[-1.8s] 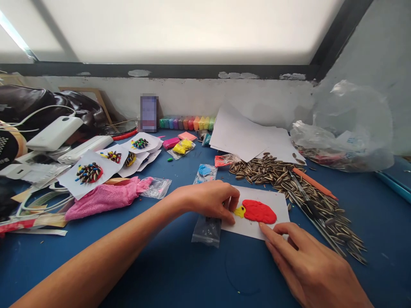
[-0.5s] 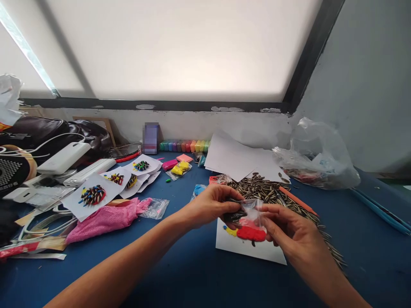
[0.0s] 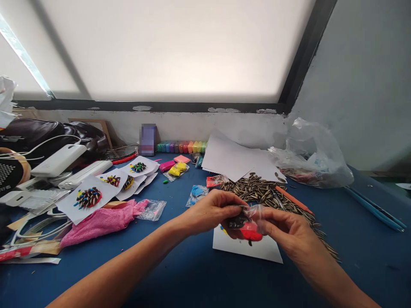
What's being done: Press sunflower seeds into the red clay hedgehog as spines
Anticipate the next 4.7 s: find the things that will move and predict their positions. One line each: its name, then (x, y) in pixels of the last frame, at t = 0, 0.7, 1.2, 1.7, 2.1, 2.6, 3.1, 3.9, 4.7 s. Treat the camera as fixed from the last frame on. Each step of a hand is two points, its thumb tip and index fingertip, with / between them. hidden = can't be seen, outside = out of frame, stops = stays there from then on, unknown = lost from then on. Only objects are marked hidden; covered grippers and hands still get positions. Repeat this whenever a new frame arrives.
small clear bag of black clay: (244, 219) (243, 219) (244, 222) (243, 220) (243, 217) (245, 208) (198, 178) (199, 181) (199, 181)
tiny piece of black clay: hidden hidden hidden hidden hidden (259, 211) (261, 208) (263, 229) hidden
left hand: (248, 210)/(253, 213) (249, 229)/(248, 215) (256, 219)/(248, 215) (258, 219)/(247, 215) (257, 214)/(247, 211) (248, 205)/(242, 202) (201, 179)/(205, 174) (271, 232)/(270, 239) (254, 214)/(245, 224)
right hand: (252, 216)/(247, 222) (252, 219)/(247, 224) (248, 221)/(247, 229) (250, 221)/(248, 224) (252, 219)/(254, 227) (259, 212)/(257, 218) (270, 204)/(265, 211) (250, 224)/(258, 235) (262, 212)/(263, 229)

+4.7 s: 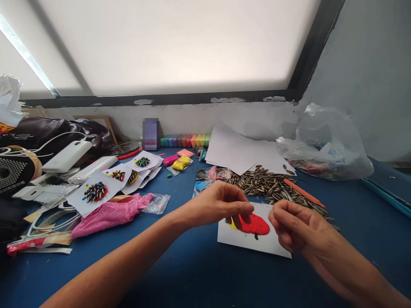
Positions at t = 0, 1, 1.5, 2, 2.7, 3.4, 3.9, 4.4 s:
tiny piece of black clay: hidden (273, 206) (259, 216) (265, 215) (246, 232) stops
left hand: (262, 208)/(252, 219) (264, 208)/(260, 219) (264, 210)/(258, 232) (258, 206)/(268, 225) (227, 227)/(238, 219) (227, 229)/(240, 207) (226, 228)/(240, 207) (225, 223)/(240, 210)
right hand: (271, 206)/(272, 223) (270, 207)/(275, 215) (261, 222)/(252, 210) (266, 221)/(263, 224) (248, 231)/(248, 239) (247, 230)/(248, 238) (247, 238)/(245, 236) (254, 251)/(246, 237)

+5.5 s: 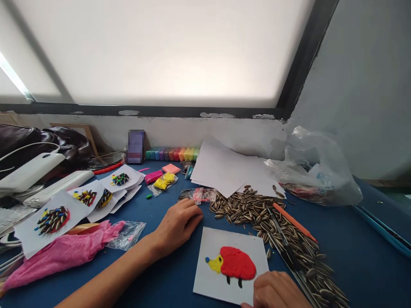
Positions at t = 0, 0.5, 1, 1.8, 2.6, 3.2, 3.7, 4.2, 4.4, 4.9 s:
small clear bag of black clay: (188, 195) (190, 197) (191, 200) (215, 257) (219, 256) (224, 255) (223, 267) (219, 240) (217, 249) (224, 242)
left hand: (200, 214)/(201, 221) (192, 203)/(196, 196) (195, 206)/(199, 195) (234, 230)/(231, 234) (234, 234)/(234, 243) (245, 292)/(237, 258) (241, 265)/(241, 255) (234, 207)/(232, 214) (235, 212)/(231, 216) (240, 223)/(235, 236)

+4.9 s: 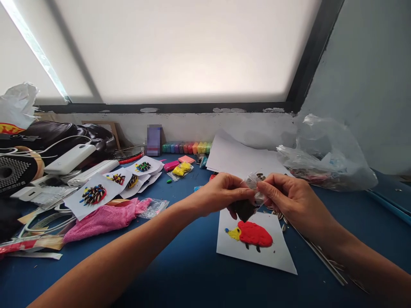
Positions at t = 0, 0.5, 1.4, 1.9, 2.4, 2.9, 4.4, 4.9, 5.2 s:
small clear bag of black clay: (247, 200) (245, 197) (241, 203) (197, 157) (192, 175) stops
small clear bag of red clay: (213, 178) (213, 178) (213, 178) (213, 178) (221, 180) (261, 207) (273, 209) (278, 208) (270, 210)
left hand: (259, 191)/(255, 203) (260, 193)/(258, 197) (253, 187)/(247, 206) (199, 162)/(203, 159) (219, 186)/(222, 182) (261, 202)/(267, 209) (281, 234)/(275, 220) (282, 220)/(268, 216) (283, 227)/(269, 215)
right hand: (257, 182)/(262, 199) (258, 184)/(259, 196) (267, 189)/(267, 200) (283, 200)/(285, 217) (283, 203)/(285, 221) (279, 205)/(272, 207) (288, 201)/(293, 222) (292, 199)/(297, 222) (281, 204)/(287, 226)

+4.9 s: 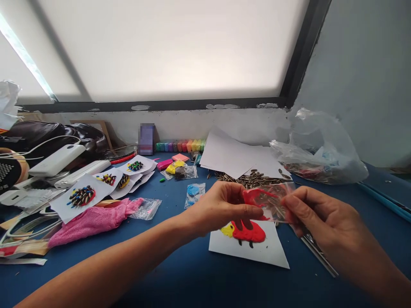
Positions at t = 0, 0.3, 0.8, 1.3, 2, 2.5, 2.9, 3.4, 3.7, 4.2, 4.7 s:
small clear bag of red clay: (267, 203) (259, 205) (254, 226) (253, 223) (250, 235) (247, 243) (245, 242) (241, 238) (247, 252) (199, 167) (187, 166)
left hand: (272, 215)/(259, 212) (272, 222)/(260, 211) (274, 215)/(260, 222) (273, 213)/(256, 222) (272, 203)/(261, 210) (273, 216)/(259, 219) (267, 204)/(256, 217) (262, 207)/(246, 216) (271, 221)/(254, 227) (202, 164)/(203, 162) (195, 184)/(198, 178)
right hand: (282, 193)/(288, 217) (272, 199)/(278, 221) (267, 212)/(278, 233) (267, 209)/(277, 234) (263, 215)/(273, 237) (263, 221)/(276, 247) (265, 217)/(280, 243) (262, 221)/(269, 249) (258, 224)/(263, 249) (273, 201)/(265, 211) (271, 210)/(268, 220)

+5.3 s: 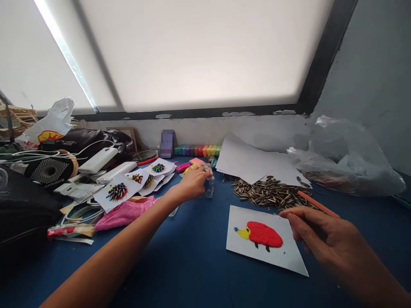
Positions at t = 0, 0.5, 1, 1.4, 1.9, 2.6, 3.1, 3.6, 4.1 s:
small clear bag of blue clay: (209, 183) (200, 186) stops
left hand: (206, 189)/(214, 181) (231, 184)/(245, 181) (227, 167)/(232, 168) (230, 165)/(233, 169) (248, 176)/(254, 179) (278, 188)/(270, 192) (262, 192)/(266, 189) (260, 186)/(262, 184) (256, 201)/(253, 208)
right hand: (285, 217)/(280, 224) (295, 208)/(289, 215) (301, 210)/(292, 210) (307, 214)/(306, 224) (310, 220)/(307, 224) (313, 215)/(306, 222) (289, 190)/(288, 181) (287, 189)/(280, 189) (309, 219)/(321, 234)

